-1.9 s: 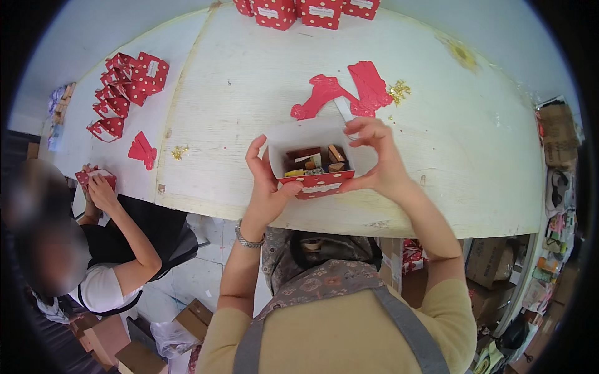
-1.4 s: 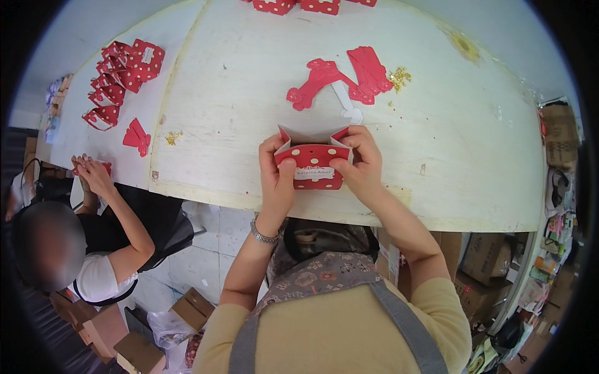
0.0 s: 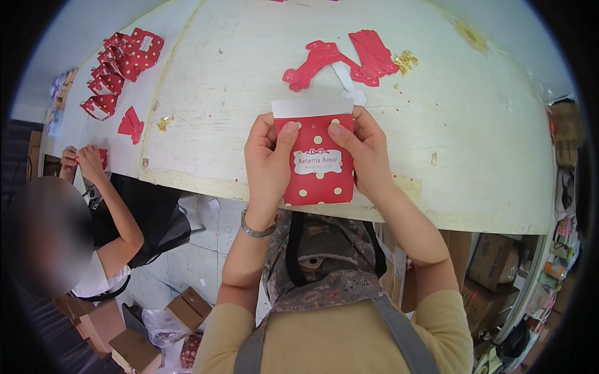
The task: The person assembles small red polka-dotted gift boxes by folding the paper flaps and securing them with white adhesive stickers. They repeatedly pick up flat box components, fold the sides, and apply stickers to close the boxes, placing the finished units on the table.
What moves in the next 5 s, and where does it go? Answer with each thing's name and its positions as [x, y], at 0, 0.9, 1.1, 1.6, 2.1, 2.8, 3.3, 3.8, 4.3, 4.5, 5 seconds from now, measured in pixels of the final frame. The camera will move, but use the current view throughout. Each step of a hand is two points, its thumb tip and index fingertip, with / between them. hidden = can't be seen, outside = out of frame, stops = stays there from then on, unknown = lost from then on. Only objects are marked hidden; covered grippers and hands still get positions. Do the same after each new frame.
red polka-dot gift box: [316, 157] [318, 171] [316, 176] [308, 152] [273, 153] [308, 162] [312, 161] [314, 166] [316, 162] [316, 163] [314, 168]
red paper strip with heart end: hidden hidden hidden hidden hidden [305, 125] [303, 111] [315, 131] [329, 167] [333, 171] [325, 136]
left hand: [292, 125]/[287, 112] [295, 140]/[298, 138] [295, 132]/[299, 141] [276, 135]/[272, 122] [246, 130]/[244, 125] [292, 125]/[293, 105] [304, 140]/[296, 121] [312, 153]/[303, 138] [312, 163]/[310, 158] [314, 163]/[309, 158] [315, 163]/[306, 153]
right hand: [332, 126]/[330, 112] [335, 142]/[330, 143] [336, 150]/[329, 149] [321, 158]/[327, 131] [312, 83]/[299, 72] [320, 123]/[305, 108] [398, 87]/[397, 82] [328, 166]/[328, 158] [326, 173]/[329, 165] [327, 176]/[327, 167] [326, 171]/[329, 161]

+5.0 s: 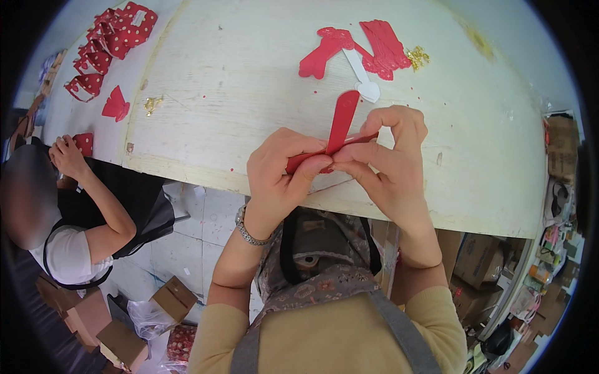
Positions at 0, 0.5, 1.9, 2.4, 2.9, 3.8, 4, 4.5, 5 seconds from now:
red polka-dot gift box: [326, 161] [340, 163] [316, 157] [314, 156] [316, 160] [313, 168] [314, 170] [299, 173] [314, 168]
red paper strip with heart end: [341, 126] [356, 189] [298, 169] [294, 180] [301, 198] [306, 196] [308, 195] [315, 184] [322, 197]
left hand: [327, 156]/[319, 144] [338, 187]/[326, 172] [285, 169]/[301, 149] [288, 176]/[299, 165] [304, 196]/[308, 173] [293, 192]/[299, 178] [296, 191]/[303, 177] [305, 187]/[308, 169] [310, 193]/[307, 182]
right hand: [339, 165]/[345, 154] [346, 189]/[351, 183] [313, 185]/[337, 166] [315, 186]/[334, 167] [318, 199]/[330, 180] [321, 194]/[327, 179] [322, 193]/[326, 182] [323, 183]/[317, 169] [328, 192]/[333, 175]

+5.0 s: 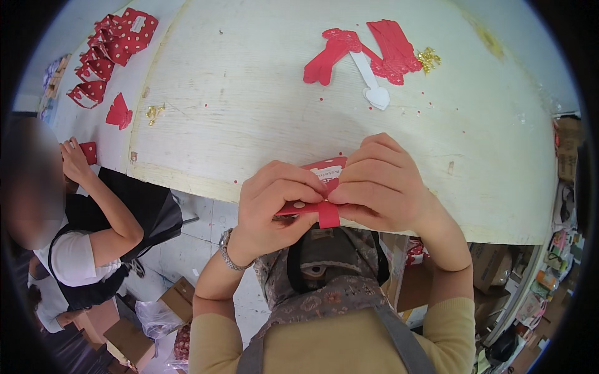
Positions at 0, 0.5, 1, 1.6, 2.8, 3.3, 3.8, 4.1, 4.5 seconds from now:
red polka-dot gift box: [320, 183] [319, 183] [324, 193] [385, 258] hidden hidden hidden hidden hidden
red polka-dot gift box: hidden hidden hidden outside [327, 165] [346, 194] [343, 192] [349, 195] [347, 197]
red paper strip with heart end: [328, 214] [331, 212] [327, 185] [388, 237] hidden hidden hidden hidden hidden
left hand: [316, 208]/[312, 199] [316, 205]/[317, 194] [312, 188]/[311, 179] [340, 219]/[343, 197] [308, 169]/[267, 126] [302, 143]/[299, 155] [312, 135]/[303, 112] [306, 147]/[299, 122] [303, 136]/[308, 127]
right hand: [334, 209]/[339, 193] [337, 205]/[341, 193] [339, 184]/[345, 177] [403, 234]/[403, 228] [339, 176]/[375, 139] [355, 154]/[365, 151] [357, 141]/[349, 131] [362, 138]/[354, 120] [366, 142]/[355, 132]

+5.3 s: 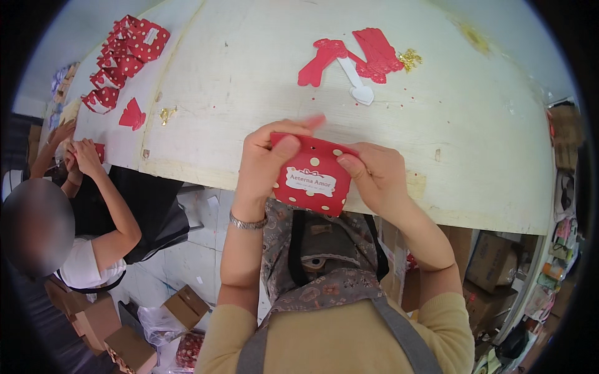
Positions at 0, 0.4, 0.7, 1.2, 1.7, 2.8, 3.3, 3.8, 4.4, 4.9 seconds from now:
red polka-dot gift box: [313, 175] [289, 120] [287, 123] [281, 132] [318, 130] [335, 135] [325, 136] [337, 121] [343, 114] [341, 121]
red paper strip with heart end: hidden hidden hidden [366, 92] [299, 85] [312, 104] [317, 109] [338, 158] [332, 168] [304, 149]
left hand: [298, 141]/[308, 131] [293, 145]/[273, 125] [292, 117]/[287, 111] [286, 112]/[275, 108] [297, 102]/[293, 94] [321, 130]/[308, 113] [322, 134]/[310, 118] [322, 138]/[322, 132] [325, 145]/[320, 138] [321, 141]/[311, 133]
right hand: [339, 155]/[336, 146] [307, 170]/[292, 152] [367, 102]/[376, 87] [384, 100]/[389, 101] [328, 115]/[336, 117] [420, 71]/[418, 69] [337, 143]/[339, 132] [338, 153]/[343, 145] stops

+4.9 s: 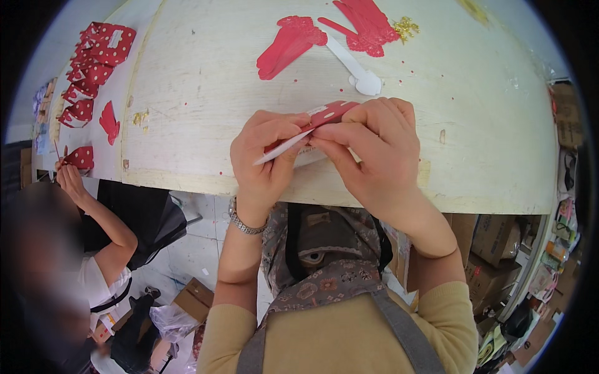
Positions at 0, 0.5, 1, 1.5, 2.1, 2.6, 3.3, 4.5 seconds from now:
red polka-dot gift box: [320, 126] [297, 141] [297, 138] [298, 138] [301, 135] [326, 160] [316, 159] [308, 169]
red paper strip with heart end: [285, 147] [283, 133] [287, 143] [280, 144] [278, 149] [320, 154] [302, 186] [308, 161]
left hand: [305, 134]/[291, 126] [276, 127]/[264, 129] [271, 139]/[288, 122] [269, 137]/[278, 126] [278, 141]/[277, 134] [303, 163]/[307, 148] [289, 171]/[300, 170] [300, 165]/[287, 139]
right hand: [324, 143]/[329, 136] [312, 144]/[325, 128] [302, 156]/[320, 137] [306, 158]/[322, 137] [306, 159]/[320, 135] [325, 150]/[330, 144] [321, 170]/[305, 147] [307, 171]/[311, 163]

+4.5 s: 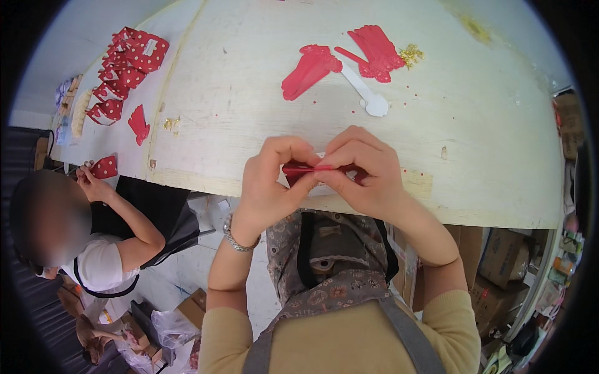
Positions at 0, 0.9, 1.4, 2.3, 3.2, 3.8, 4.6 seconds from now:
red polka-dot gift box: outside outside outside [329, 142] [334, 165] [334, 172] [309, 139]
red paper strip with heart end: [323, 168] [333, 178] hidden hidden hidden hidden hidden
left hand: [316, 173]/[306, 149] [323, 182]/[324, 169] [290, 153]/[276, 125] [304, 162]/[284, 134] [313, 132]/[313, 118] [314, 126]/[322, 127] [313, 161]/[291, 133]
right hand: [322, 176]/[326, 168] [341, 177]/[344, 171] outside [348, 172]/[368, 131] [352, 133]/[353, 117] [355, 142]/[348, 144] [317, 186]/[306, 162]

